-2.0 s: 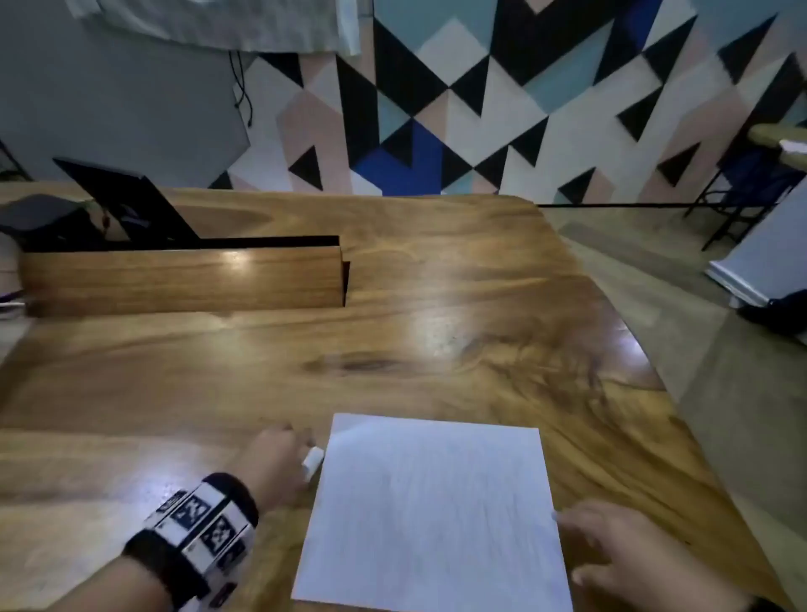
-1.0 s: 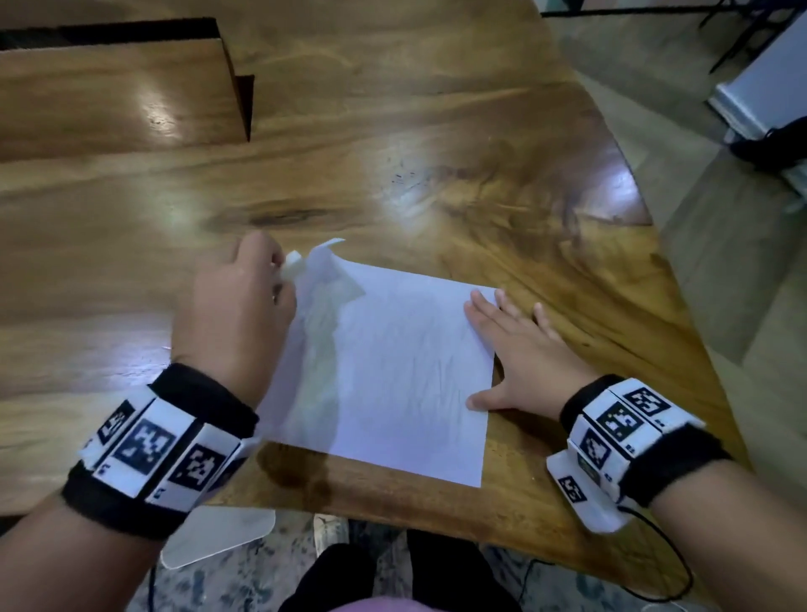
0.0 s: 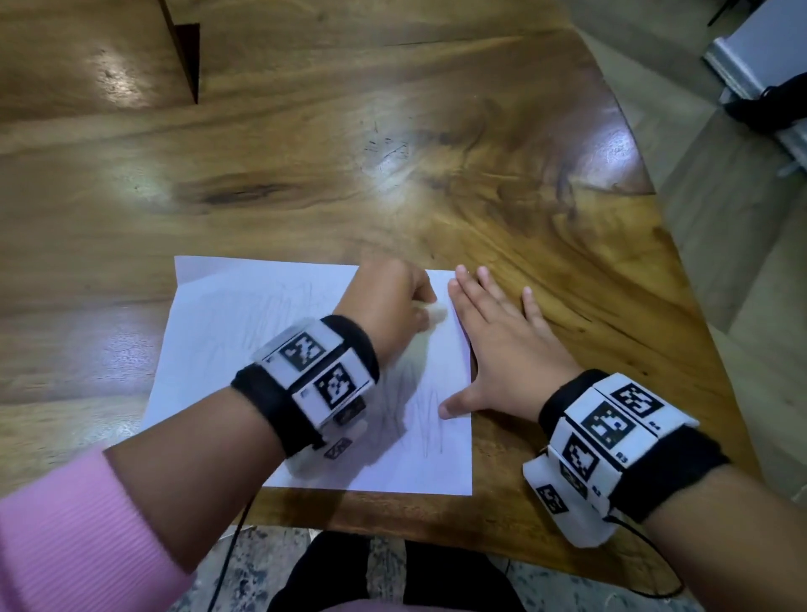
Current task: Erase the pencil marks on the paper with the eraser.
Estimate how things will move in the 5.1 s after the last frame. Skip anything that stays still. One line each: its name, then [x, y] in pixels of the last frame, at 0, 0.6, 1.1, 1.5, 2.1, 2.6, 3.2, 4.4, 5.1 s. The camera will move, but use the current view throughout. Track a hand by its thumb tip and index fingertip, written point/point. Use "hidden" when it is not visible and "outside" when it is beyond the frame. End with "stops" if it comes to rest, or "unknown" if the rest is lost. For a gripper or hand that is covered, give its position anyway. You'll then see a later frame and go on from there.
small white eraser: [435, 312] [427, 298] [421, 334] [426, 296] [434, 335] [433, 293] [436, 378] [416, 287] [417, 330]
left hand: [433, 310]/[432, 299] [426, 295]/[430, 290] [427, 332]/[422, 321] [428, 294]/[426, 280] [442, 330]/[436, 321] [445, 288]/[436, 278] [442, 367]/[434, 363] [422, 281]/[411, 279] [426, 322]/[416, 318]
right hand: [431, 413]/[451, 273] [427, 424]/[450, 277] [421, 429]/[452, 277] [422, 432]/[450, 277] [423, 434]/[450, 278] [422, 434]/[451, 279] [423, 434]/[452, 279] [422, 432]/[452, 277] [412, 413]/[436, 270]

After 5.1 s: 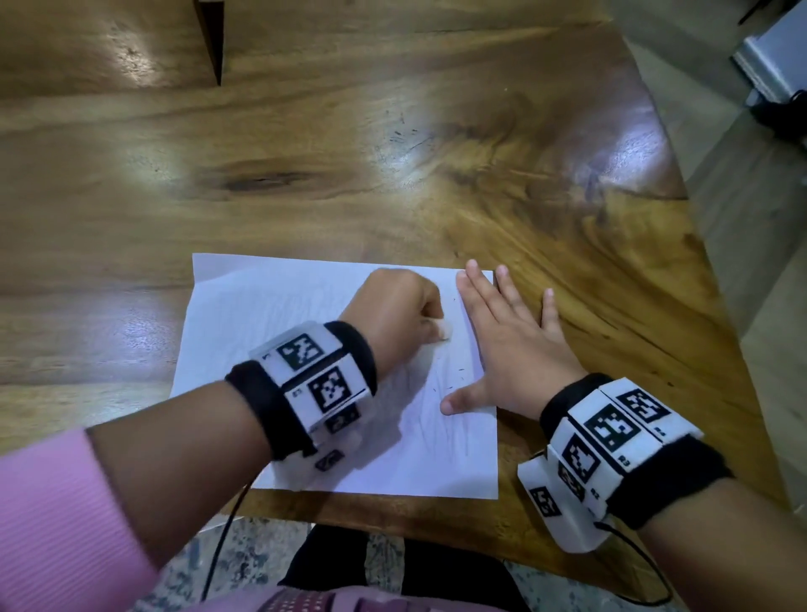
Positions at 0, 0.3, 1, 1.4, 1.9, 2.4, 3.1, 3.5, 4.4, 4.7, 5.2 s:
small white eraser: [440, 329] [441, 347] [420, 348] [429, 344] [420, 382] [420, 343] [437, 361] [441, 345] [461, 328] [455, 385] [453, 363]
white paper sheet with pencil marks: [335, 375] [334, 374] [339, 375] [336, 374] [335, 375] [338, 375] [339, 375] [340, 375] [338, 355] [336, 356] [333, 363]
left hand: [450, 322]/[439, 317] [446, 339]/[436, 335] [420, 341]/[409, 341] [427, 337]/[422, 334] [424, 380]/[415, 379] [426, 342]/[416, 334] [441, 355]/[434, 343] [442, 344]/[438, 331] [460, 325]/[455, 318] [456, 378]/[451, 375] [459, 355]/[450, 349]
right hand: [432, 413]/[462, 269] [431, 414]/[463, 269] [431, 413]/[463, 271] [429, 412]/[461, 271] [431, 413]/[462, 272] [430, 413]/[461, 272] [430, 413]/[460, 271] [431, 414]/[461, 270] [455, 457]/[466, 295] [457, 456]/[466, 296] [461, 457]/[459, 300]

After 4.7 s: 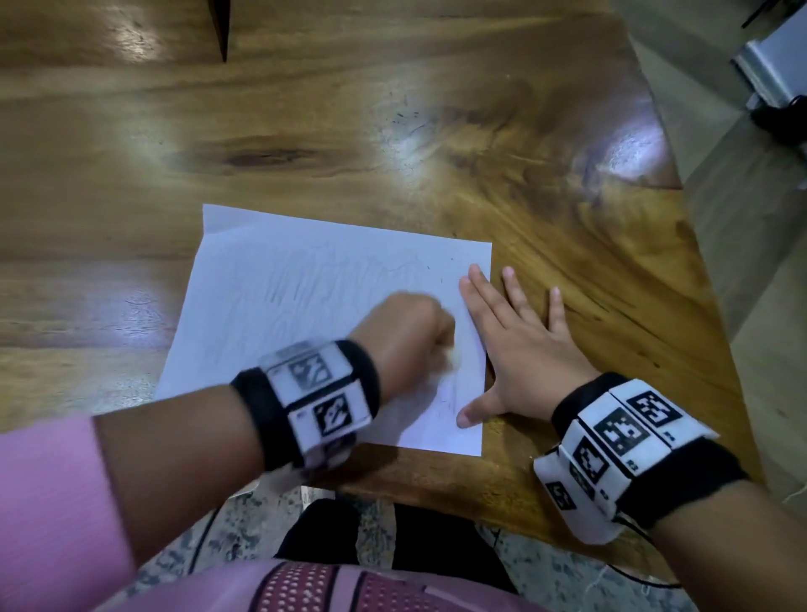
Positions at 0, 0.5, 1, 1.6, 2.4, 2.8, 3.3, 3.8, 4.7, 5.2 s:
small white eraser: [449, 358] [448, 338] [450, 417] [436, 337] [459, 362] [403, 329] [410, 383] [418, 410] [382, 342] [392, 242]
white paper sheet with pencil marks: [334, 328] [332, 335] [333, 337] [333, 335] [332, 337] [335, 336] [333, 337] [332, 336] [330, 344] [328, 358]
left hand: [450, 352]/[446, 349] [454, 331]/[445, 325] [459, 406]/[444, 407] [445, 335]/[434, 327] [462, 347]/[457, 345] [412, 325]/[397, 323] [414, 367]/[401, 373] [423, 402]/[409, 408] [390, 334]/[373, 334] [402, 241]/[390, 240]
right hand: [449, 427]/[462, 274] [453, 428]/[456, 278] [455, 437]/[460, 278] [457, 438]/[460, 280] [455, 438]/[459, 280] [455, 438]/[460, 280] [456, 440]/[460, 280] [456, 440]/[460, 281] [411, 378]/[426, 244] [408, 377]/[419, 244]

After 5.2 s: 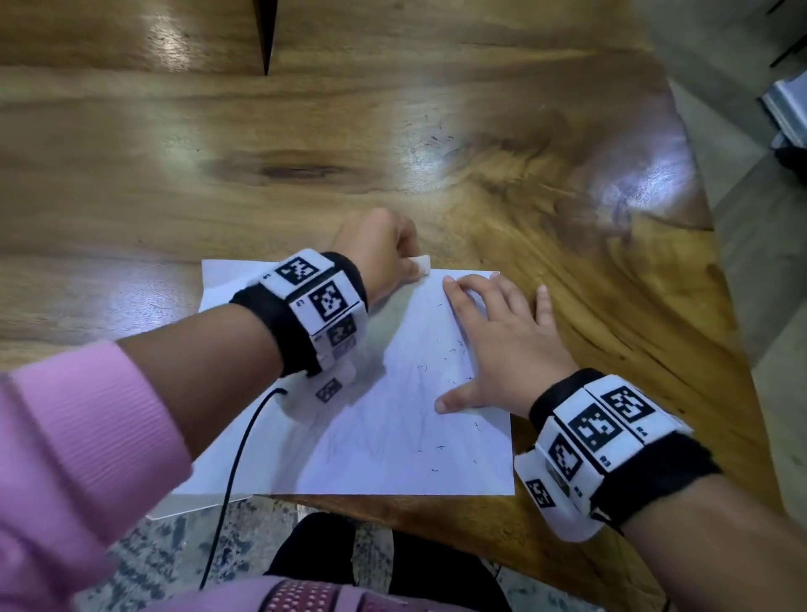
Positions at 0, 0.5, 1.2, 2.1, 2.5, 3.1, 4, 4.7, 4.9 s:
small white eraser: [420, 265] [425, 321] [409, 363] [407, 325] [418, 289] [418, 295] [433, 290] [408, 324] [399, 320]
left hand: [430, 265]/[418, 263] [431, 321]/[419, 318] [416, 362]/[403, 358] [413, 326]/[401, 322] [421, 285]/[413, 279] [427, 295]/[417, 290] [436, 287]/[429, 277] [409, 318]/[403, 314] [406, 319]/[392, 316]
right hand: [426, 403]/[446, 268] [427, 401]/[448, 271] [420, 403]/[445, 271] [420, 406]/[439, 276] [419, 408]/[443, 277] [410, 420]/[444, 277] [404, 421]/[446, 277] [404, 420]/[447, 277] [394, 414]/[446, 276]

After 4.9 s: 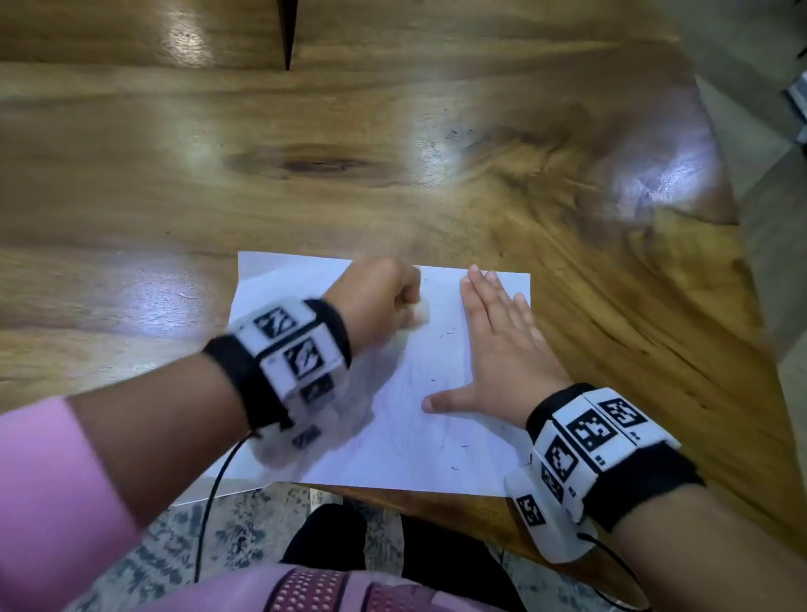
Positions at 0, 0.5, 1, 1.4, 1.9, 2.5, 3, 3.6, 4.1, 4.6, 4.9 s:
small white eraser: [419, 312] [423, 301] [427, 337] [416, 333] [403, 353] [412, 288] [420, 277] [398, 370] [397, 350] [393, 303] [380, 320]
left hand: [426, 311]/[411, 307] [429, 298]/[416, 297] [429, 332]/[417, 330] [422, 328]/[408, 326] [411, 347]/[400, 338] [421, 284]/[410, 276] [423, 278]/[416, 275] [397, 362]/[386, 364] [403, 344]/[389, 341] [401, 304]/[387, 299] [388, 317]/[373, 317]
right hand: [414, 404]/[465, 269] [411, 396]/[455, 267] [411, 395]/[458, 267] [410, 395]/[456, 267] [401, 402]/[436, 268] [397, 405]/[436, 268] [398, 403]/[437, 268] [399, 403]/[436, 268] [398, 403]/[435, 269] [399, 403]/[424, 270] [398, 403]/[425, 271]

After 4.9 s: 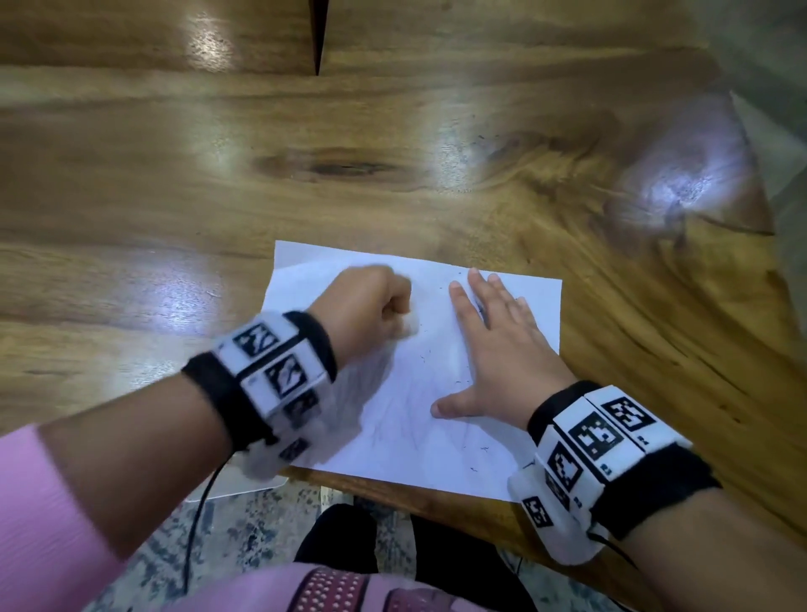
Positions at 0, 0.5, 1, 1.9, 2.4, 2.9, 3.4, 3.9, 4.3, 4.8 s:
small white eraser: [407, 324] [404, 288] [428, 272] [413, 317] [410, 303] [408, 275] [410, 272] [404, 286] [394, 315] [385, 369]
left hand: [415, 322]/[400, 320] [412, 284]/[398, 279] [430, 270]/[421, 261] [422, 317]/[410, 308] [419, 302]/[409, 294] [417, 273]/[405, 266] [416, 271]/[408, 267] [408, 287]/[401, 282] [402, 313]/[389, 314] [389, 361]/[374, 361]
right hand: [424, 408]/[453, 276] [422, 407]/[455, 274] [410, 389]/[441, 266] stops

